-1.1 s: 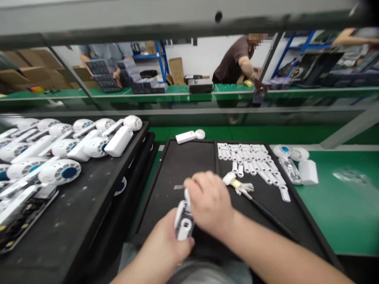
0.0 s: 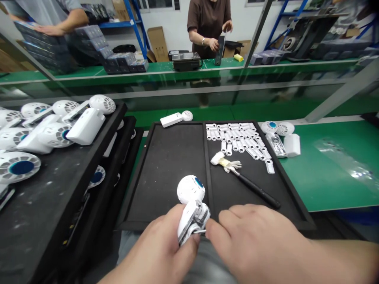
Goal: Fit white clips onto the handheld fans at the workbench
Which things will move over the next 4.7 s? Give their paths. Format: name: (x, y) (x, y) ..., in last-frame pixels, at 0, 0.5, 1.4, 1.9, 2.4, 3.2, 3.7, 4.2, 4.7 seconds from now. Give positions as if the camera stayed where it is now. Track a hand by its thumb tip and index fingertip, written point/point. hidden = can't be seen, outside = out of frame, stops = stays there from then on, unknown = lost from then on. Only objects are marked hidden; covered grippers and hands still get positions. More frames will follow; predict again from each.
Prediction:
white handheld fan: (192, 211) (196, 212) (145, 198) (154, 178) (152, 191) (167, 110) (155, 93) (131, 102) (131, 102)
white handheld fan: (91, 121) (91, 121) (91, 121) (91, 121) (91, 121) (91, 121) (91, 121) (83, 114) (96, 131)
hammer with cloth-wrapped head: (232, 167) (232, 167) (228, 168) (219, 179) (205, 194) (203, 173) stops
metal tweezers: (201, 231) (204, 233) (202, 199) stops
white plastic clip: (229, 148) (229, 148) (229, 148) (229, 148) (229, 148) (229, 148) (225, 149) (232, 158) (240, 157)
left hand: (195, 233)/(193, 237) (200, 236)/(196, 239) (168, 207)/(167, 198) (180, 199)/(174, 183) (176, 199)/(169, 182) (176, 120)/(173, 120) (151, 79)/(144, 73) (107, 138)/(94, 120) (107, 126)/(101, 130)
right hand: (227, 233)/(222, 243) (226, 233)/(222, 244) (234, 174)/(236, 173) unknown

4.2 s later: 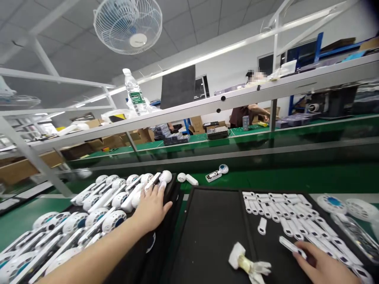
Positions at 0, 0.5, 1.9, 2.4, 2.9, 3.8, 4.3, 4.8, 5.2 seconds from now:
white handheld fan: (161, 183) (165, 195) (204, 208) (208, 214) (202, 215) (214, 212) (212, 218) (200, 219) (202, 247)
hammer with cloth-wrapped head: (255, 269) (255, 269) hidden hidden (261, 246) hidden hidden hidden (286, 255)
white plastic clip: (292, 247) (298, 248) (209, 217) (210, 217) (202, 223) (216, 217) (215, 223) (201, 222) (202, 250)
left hand: (169, 200)/(164, 186) (171, 192)/(167, 194) (217, 236)/(214, 212) (216, 246)/(209, 205) (215, 237)/(210, 222) (230, 235)/(221, 224) (226, 251)/(219, 224) (213, 239)/(210, 222) (212, 274)/(213, 249)
right hand: (295, 250)/(294, 248) (300, 245)/(294, 234) unknown

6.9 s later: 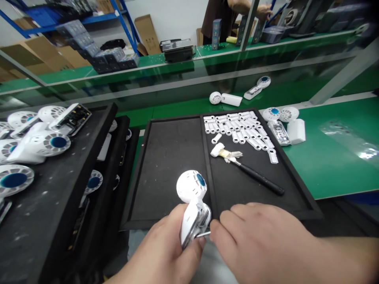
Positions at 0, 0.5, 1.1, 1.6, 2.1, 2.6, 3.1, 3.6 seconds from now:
white handheld fan: (194, 210) (193, 207) (160, 201) (144, 171) (134, 185) (123, 122) (121, 85) (101, 114)
hammer with cloth-wrapped head: (232, 159) (232, 159) (228, 159) (221, 160) (212, 162) (201, 164) stops
metal tweezers: (205, 234) (199, 228) (202, 186) stops
white plastic clip: (199, 226) (193, 226) (163, 207) (155, 174) (139, 188) (126, 128) (119, 87) hidden
left hand: (202, 236)/(201, 231) (201, 233)/(198, 232) (172, 234)/(176, 198) (124, 165)/(152, 161) (150, 194)/(152, 176) (134, 107)/(137, 119) (131, 81)/(132, 81) (72, 80)/(135, 104)
right hand: (229, 233)/(226, 242) (223, 224)/(223, 235) (231, 165)/(235, 158) unknown

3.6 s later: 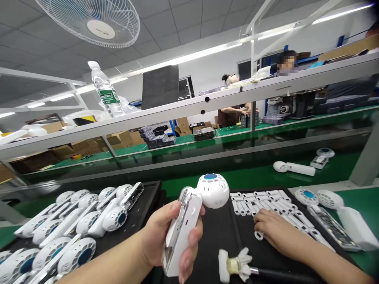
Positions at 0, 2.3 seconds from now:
white handheld fan: (189, 221) (200, 188)
white handheld fan: (123, 208) outside
white plastic clip: (259, 231) outside
left hand: (181, 202)/(203, 213) outside
right hand: (266, 232)/(259, 239) outside

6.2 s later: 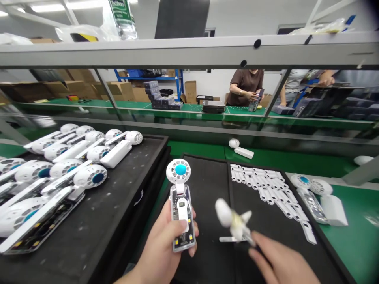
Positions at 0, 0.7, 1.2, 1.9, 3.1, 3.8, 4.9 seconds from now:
white handheld fan: (181, 205) (213, 220) (239, 242) (248, 253) (250, 259) (249, 266) (240, 254)
metal tweezers: (230, 239) (238, 230) (240, 265) (243, 282) outside outside outside
white plastic clip: (183, 214) (204, 238) (223, 266) (230, 280) hidden hidden (226, 283)
left hand: (187, 217)/(189, 206) (214, 239)/(210, 236) (227, 271)/(227, 269) outside/(236, 280) outside outside outside/(232, 283)

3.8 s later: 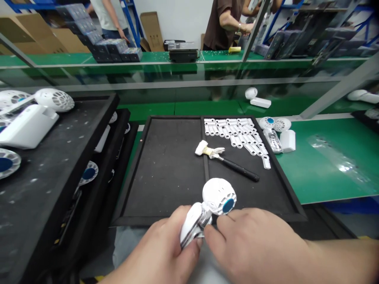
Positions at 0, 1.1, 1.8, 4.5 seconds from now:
white handheld fan: (204, 213) (194, 207) (150, 205) (155, 85)
white handheld fan: (36, 121) (36, 121) (36, 121) (136, 173)
metal tweezers: (201, 236) (204, 227) (193, 184) (199, 185)
white plastic clip: hidden (188, 227) (159, 214) hidden
left hand: (200, 238)/(202, 234) (196, 232)/(195, 224) (167, 212)/(171, 208) (131, 181)/(139, 168)
right hand: (217, 237)/(219, 247) (230, 235)/(224, 238) (195, 186)/(188, 185) (235, 172)/(226, 164)

